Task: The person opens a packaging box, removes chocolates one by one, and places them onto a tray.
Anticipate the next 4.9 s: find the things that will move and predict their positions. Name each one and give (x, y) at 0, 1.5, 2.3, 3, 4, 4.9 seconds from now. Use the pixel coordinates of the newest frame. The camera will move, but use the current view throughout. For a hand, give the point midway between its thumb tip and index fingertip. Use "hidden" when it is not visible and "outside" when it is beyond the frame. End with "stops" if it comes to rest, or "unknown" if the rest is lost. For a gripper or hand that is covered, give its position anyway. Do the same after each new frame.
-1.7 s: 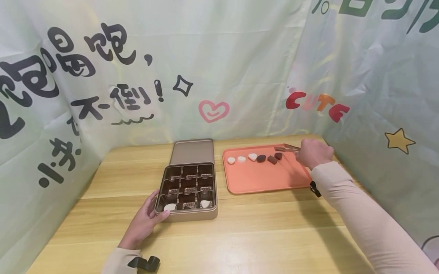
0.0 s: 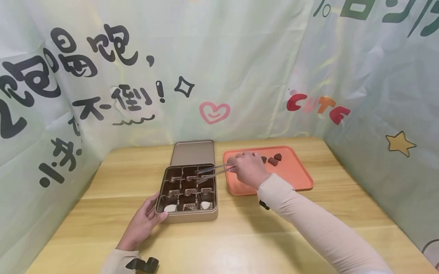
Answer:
metal tongs: (217, 170) (179, 197) (174, 198) (176, 195) (191, 178) (229, 180)
white oval chocolate: (170, 208) (170, 208) (170, 206) (169, 202) (176, 182) (210, 172)
right hand: (232, 169) (193, 194) (190, 194) (194, 194) (210, 183) (243, 190)

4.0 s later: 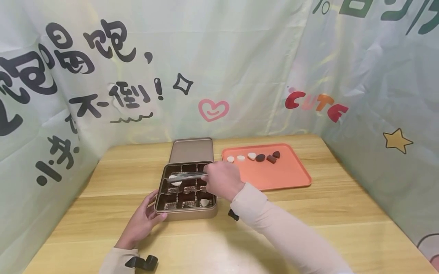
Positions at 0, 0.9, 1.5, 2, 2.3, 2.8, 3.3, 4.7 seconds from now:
metal tongs: (190, 176) (228, 178) (242, 180) (247, 180) (249, 178) (247, 177) (238, 181) (212, 194)
white oval chocolate: (175, 180) (209, 170) (228, 170) (234, 169) (235, 170) stops
right hand: (209, 181) (243, 188) (256, 192) (260, 193) (262, 191) (260, 186) (252, 188) (229, 185)

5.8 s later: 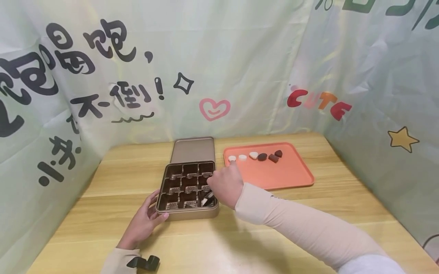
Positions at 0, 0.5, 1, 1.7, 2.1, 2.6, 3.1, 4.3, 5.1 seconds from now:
metal tongs: (210, 196) (212, 191) (213, 183) (237, 165) (241, 167) (233, 172) (233, 171) (259, 160) (260, 174)
white heart-shaped chocolate: (205, 201) (201, 197) (201, 188) (224, 171) (221, 178) (221, 178) (221, 176) (245, 162) (244, 165)
right hand: (226, 187) (228, 181) (235, 173) (257, 163) (258, 166) (247, 172) (248, 169) (275, 165) (274, 182)

